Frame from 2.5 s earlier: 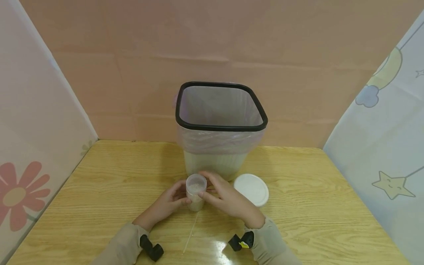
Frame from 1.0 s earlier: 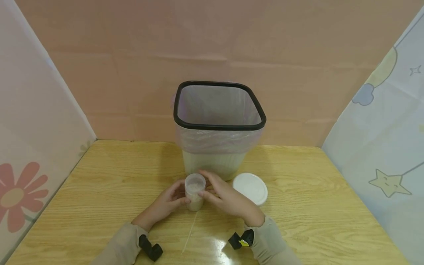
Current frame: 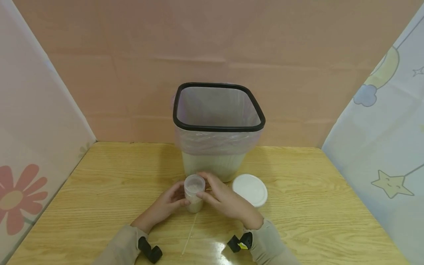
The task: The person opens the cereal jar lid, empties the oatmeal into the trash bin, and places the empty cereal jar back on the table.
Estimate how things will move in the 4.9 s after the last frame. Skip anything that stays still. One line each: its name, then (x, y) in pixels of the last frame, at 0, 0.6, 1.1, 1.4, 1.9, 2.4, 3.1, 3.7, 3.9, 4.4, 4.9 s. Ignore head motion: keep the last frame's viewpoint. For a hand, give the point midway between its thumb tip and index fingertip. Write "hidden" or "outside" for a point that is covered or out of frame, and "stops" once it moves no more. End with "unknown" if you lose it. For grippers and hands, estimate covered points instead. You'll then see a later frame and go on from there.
translucent round jar lid: (194, 183) (194, 183) (194, 183) (195, 182) (199, 178) (212, 176) (211, 192) (207, 202) (207, 203) stops
right hand: (198, 186) (198, 186) (198, 186) (199, 186) (203, 181) (214, 181) (210, 193) (209, 203) (209, 206) (210, 209) (210, 213)

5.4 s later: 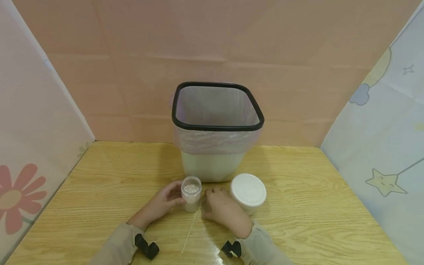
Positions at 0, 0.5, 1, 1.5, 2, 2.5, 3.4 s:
clear plastic oatmeal jar: (191, 195) (191, 195) (191, 195) (192, 195) (193, 191) (195, 185) (212, 153)
left hand: (189, 194) (189, 195) (188, 195) (188, 194) (189, 191) (192, 184) (207, 149)
right hand: (207, 209) (200, 199) (197, 200) (196, 199) (196, 195) (198, 186) (222, 164)

